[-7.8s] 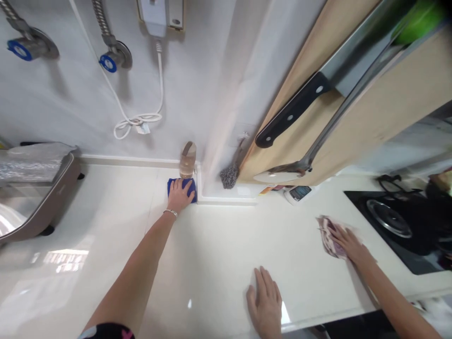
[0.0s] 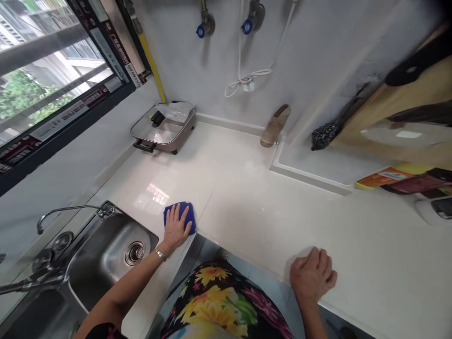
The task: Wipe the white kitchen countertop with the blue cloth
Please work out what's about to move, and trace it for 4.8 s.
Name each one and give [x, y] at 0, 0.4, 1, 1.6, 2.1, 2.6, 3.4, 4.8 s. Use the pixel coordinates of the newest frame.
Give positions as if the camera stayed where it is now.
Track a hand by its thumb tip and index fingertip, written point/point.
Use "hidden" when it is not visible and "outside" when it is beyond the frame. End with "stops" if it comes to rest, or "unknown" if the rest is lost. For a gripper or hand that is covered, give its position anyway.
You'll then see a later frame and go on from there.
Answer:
blue cloth: [179, 218] [233, 221] [286, 245] [270, 242] [272, 250] [218, 223] [272, 207] [269, 183]
left hand: [190, 223]/[188, 208] [241, 234]/[248, 216] [292, 266]/[306, 252] [279, 271]/[291, 251] [269, 275]/[291, 262] [210, 238]/[230, 237] [277, 225]/[290, 213] [276, 196]/[281, 183]
right hand: [304, 260]/[316, 247] [305, 258]/[317, 246] [317, 261]/[318, 250] [312, 259]/[319, 247] [314, 260]/[317, 249] [314, 261]/[318, 249] [310, 258]/[319, 246] [310, 255]/[321, 243]

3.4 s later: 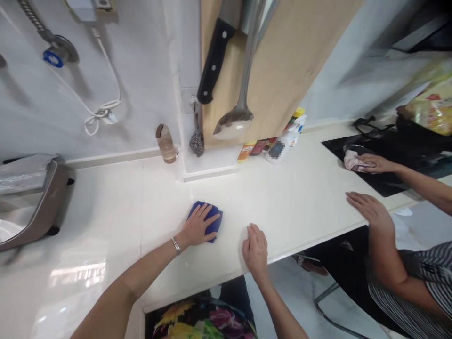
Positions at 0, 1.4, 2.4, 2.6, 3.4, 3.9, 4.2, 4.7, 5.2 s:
blue cloth: [206, 221] [191, 201] [181, 208] [196, 198] [160, 209] [166, 184] [169, 176] [167, 187] [147, 199]
left hand: [217, 234]/[220, 215] [203, 209]/[201, 194] [195, 213]/[191, 197] [209, 205]/[206, 190] [171, 209]/[171, 197] [175, 182]/[173, 173] [178, 174]/[177, 166] [176, 185]/[174, 176] [157, 196]/[156, 187]

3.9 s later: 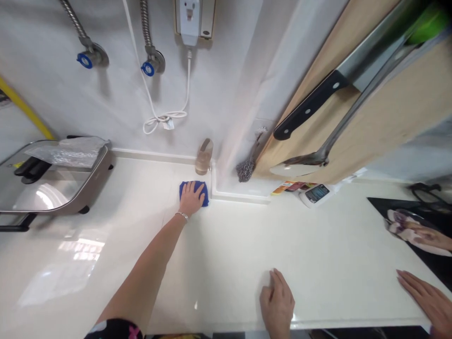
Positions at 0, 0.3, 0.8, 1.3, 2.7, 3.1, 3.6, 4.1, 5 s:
blue cloth: [194, 194] [198, 186] [194, 197] [173, 203] [143, 183] [130, 202] [164, 249] [232, 288] [111, 303]
left hand: [203, 194]/[203, 185] [207, 187]/[207, 179] [203, 198]/[203, 188] [183, 204]/[184, 194] [154, 181]/[151, 173] [141, 200]/[137, 191] [177, 253]/[178, 234] [244, 304]/[248, 279] [117, 313]/[130, 284]

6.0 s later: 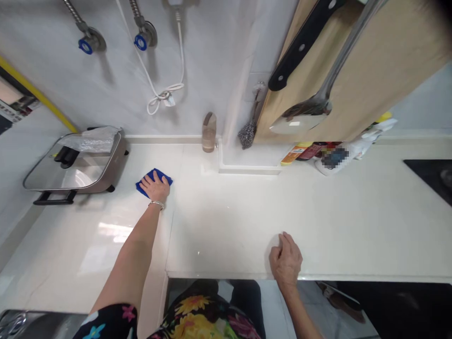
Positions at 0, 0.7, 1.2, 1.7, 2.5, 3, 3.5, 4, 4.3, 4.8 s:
blue cloth: [154, 184] [237, 222] [248, 246] [279, 257] [333, 230] [240, 200] [258, 241] [304, 221] [308, 189] [305, 171]
left hand: [163, 178]/[154, 173] [250, 231]/[249, 213] [222, 219]/[222, 206] [202, 213]/[198, 200] [201, 214]/[200, 200] [200, 214]/[199, 201] [201, 212]/[199, 200] [192, 251]/[185, 234] [195, 245]/[182, 232] [195, 244]/[183, 233]
right hand: [279, 248]/[280, 235] [279, 247]/[279, 235] [243, 240]/[244, 224] [260, 254]/[267, 237] [316, 216]/[332, 212] [226, 200]/[231, 187] [240, 251]/[240, 230] [288, 220]/[288, 204] [293, 186]/[297, 176] [290, 170]/[292, 160]

